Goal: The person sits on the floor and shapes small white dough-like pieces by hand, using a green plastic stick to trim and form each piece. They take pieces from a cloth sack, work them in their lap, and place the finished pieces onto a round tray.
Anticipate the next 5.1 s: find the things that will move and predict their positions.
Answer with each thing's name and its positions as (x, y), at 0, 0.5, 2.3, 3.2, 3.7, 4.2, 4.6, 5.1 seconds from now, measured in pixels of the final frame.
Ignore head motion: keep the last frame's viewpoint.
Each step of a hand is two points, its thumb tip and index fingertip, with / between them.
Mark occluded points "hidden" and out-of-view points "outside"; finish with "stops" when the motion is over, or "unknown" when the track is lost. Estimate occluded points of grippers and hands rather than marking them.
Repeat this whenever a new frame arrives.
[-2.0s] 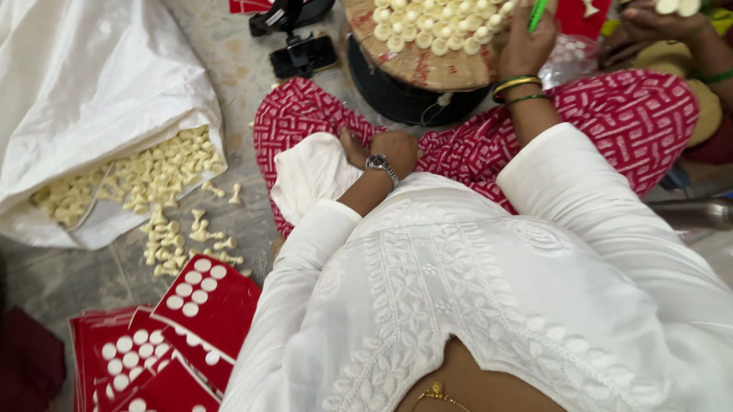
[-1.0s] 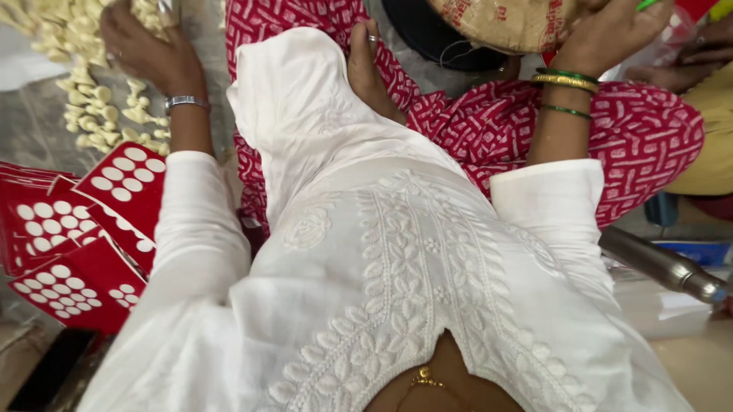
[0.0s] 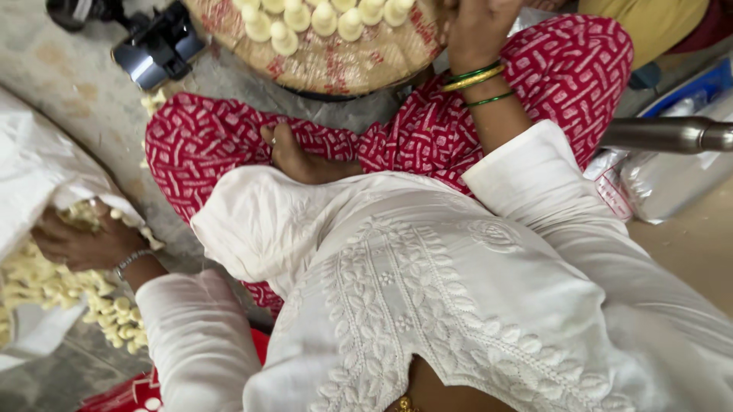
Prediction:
green plastic cutter: outside outside outside outside outside (442, 20) (402, 34) outside
handful of cream chess pawns: hidden hidden (18, 256) (14, 226) (304, 28) (333, 28) (353, 29) (382, 51)
left hand: (95, 197)/(25, 210) (72, 201)/(31, 207) outside outside outside unknown
right hand: outside/(461, 5) outside outside unknown

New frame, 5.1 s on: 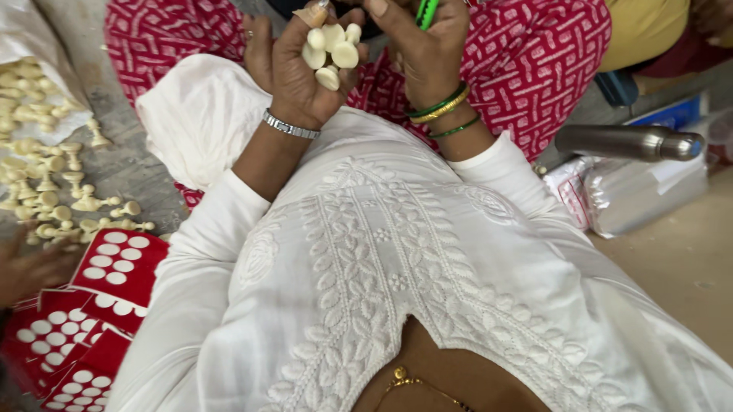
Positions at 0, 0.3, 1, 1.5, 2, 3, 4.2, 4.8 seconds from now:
green plastic cutter: (427, 11) (414, 16) (409, 14) (399, 16) (360, 34) (362, 33) (360, 23) (353, 25)
handful of cream chess pawns: (331, 53) (346, 71) (334, 67) (328, 82) (316, 76) (317, 69) (314, 58) (315, 62)
cream chess pawn: hidden (365, 7) (356, 14) (351, 29) hidden hidden hidden hidden
left hand: (311, 1)/(329, 12) (337, 16)/(354, 32) (329, 19)/(348, 25) (330, 37)/(340, 34) (309, 31)/(316, 34) (313, 27)/(312, 26) (310, 15)/(309, 17) (312, 18)/(313, 21)
right hand: (377, 2)/(381, 4) (369, 14)/(372, 6) (380, 9)/(373, 20) (366, 13)/(363, 23) (372, 54)/(365, 24) (373, 51)/(365, 24) (376, 41)/(363, 14) (373, 43)/(359, 14)

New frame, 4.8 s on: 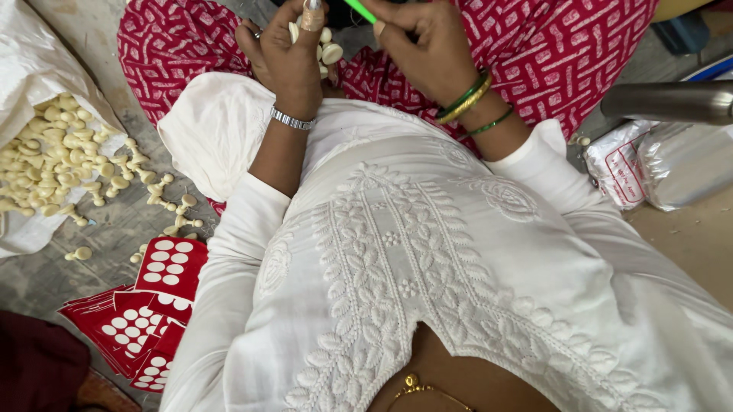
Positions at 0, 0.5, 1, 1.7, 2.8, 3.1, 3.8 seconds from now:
green plastic cutter: (359, 9) (404, 1) outside (372, 5) outside outside outside
handful of cream chess pawns: (326, 50) (324, 47) (339, 71) (333, 56) (323, 55) (319, 46) (311, 70)
cream chess pawn: hidden hidden (360, 26) hidden hidden hidden (338, 25)
left hand: (319, 6)/(321, 8) (317, 5)/(324, 10) (349, 34)/(361, 30) (323, 9)/(335, 19) (312, 5)/(323, 14) outside (317, 29)/(331, 36)
right hand: (381, 25)/outside outside/(393, 15) outside/(366, 13) (387, 23)/outside (382, 14)/(375, 8) outside (353, 5)/(349, 11)

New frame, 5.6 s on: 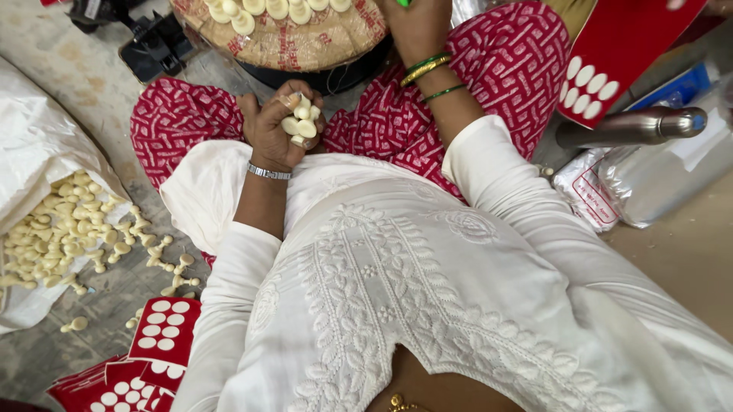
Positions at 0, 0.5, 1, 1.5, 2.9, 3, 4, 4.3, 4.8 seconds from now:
green plastic cutter: hidden (314, 96) (312, 107) (345, 52) (336, 82) (336, 81) (379, 45) (406, 35) (410, 36)
handful of cream chess pawns: (300, 119) (320, 130) (312, 135) (315, 131) (304, 123) (306, 124) (322, 125) (304, 130) (306, 137)
cream chess pawn: hidden hidden hidden (331, 98) (297, 84) (298, 82) (351, 41) hidden hidden
left hand: (290, 96)/(306, 93) (295, 82)/(315, 83) (293, 87)/(315, 91) (306, 96)/(324, 93) (295, 91)/(306, 100) (294, 90)/(307, 99) (321, 88)/(331, 100) (294, 97)/(311, 97) (288, 93)/(312, 110)

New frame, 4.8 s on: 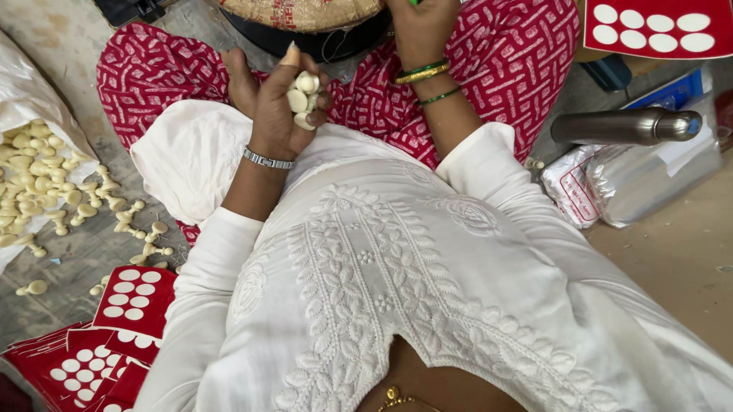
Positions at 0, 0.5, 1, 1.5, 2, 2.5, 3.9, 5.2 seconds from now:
green plastic cutter: (413, 2) (374, 27) (323, 59) (338, 50) (323, 66) (345, 33) (337, 50) (333, 42)
handful of cream chess pawns: (304, 98) (301, 91) (308, 100) (303, 96) (301, 118) (303, 100) (290, 96) (289, 94)
cream chess pawn: hidden hidden hidden (307, 44) (311, 85) (322, 31) (292, 49) (288, 39)
left hand: (288, 51)/(311, 70) (286, 42)/(310, 56) (300, 50)/(320, 38) (293, 56)/(313, 62) (315, 91)/(324, 86) (313, 55)/(325, 60) (295, 51)/(297, 61) (293, 44)/(296, 53)

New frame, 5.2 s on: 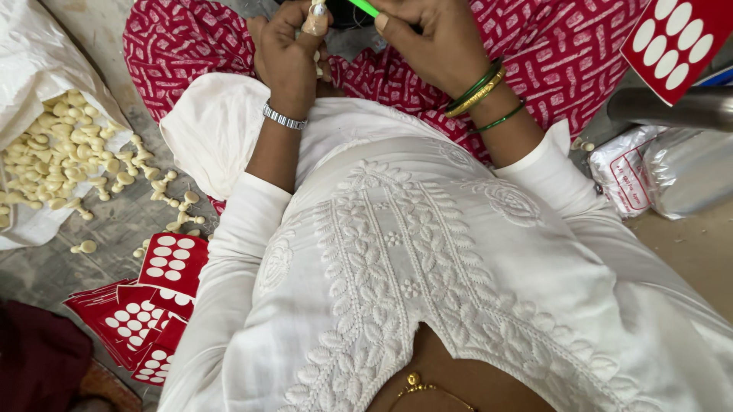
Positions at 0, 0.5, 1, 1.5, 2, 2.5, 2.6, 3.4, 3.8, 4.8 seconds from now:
green plastic cutter: (364, 7) (372, 6) (376, 8) (376, 9) (370, 7) (382, 8) outside outside (376, 3) outside
handful of cream chess pawns: (318, 62) (318, 66) (319, 68) (323, 72) (322, 72) (322, 67) (322, 65) hidden hidden (334, 45)
cream chess pawn: (318, 3) (320, 3) (321, 6) (329, 6) (332, 2) outside outside (365, 30) (363, 27) hidden
left hand: (323, 8)/(326, 18) (323, 11)/(327, 20) (325, 11)/(330, 20) (329, 17)/(334, 26) (328, 16)/(335, 24) (327, 15)/(333, 23) (330, 16)/(336, 23) (352, 45)/(357, 42) (371, 22)/(364, 24) outside
right hand: (383, 21)/outside (385, 20)/outside (388, 20)/(389, 19) (393, 24)/(379, 0) (386, 25)/outside (385, 21)/(386, 6) (364, 17)/outside (381, 15)/(374, 11) (384, 19)/outside outside

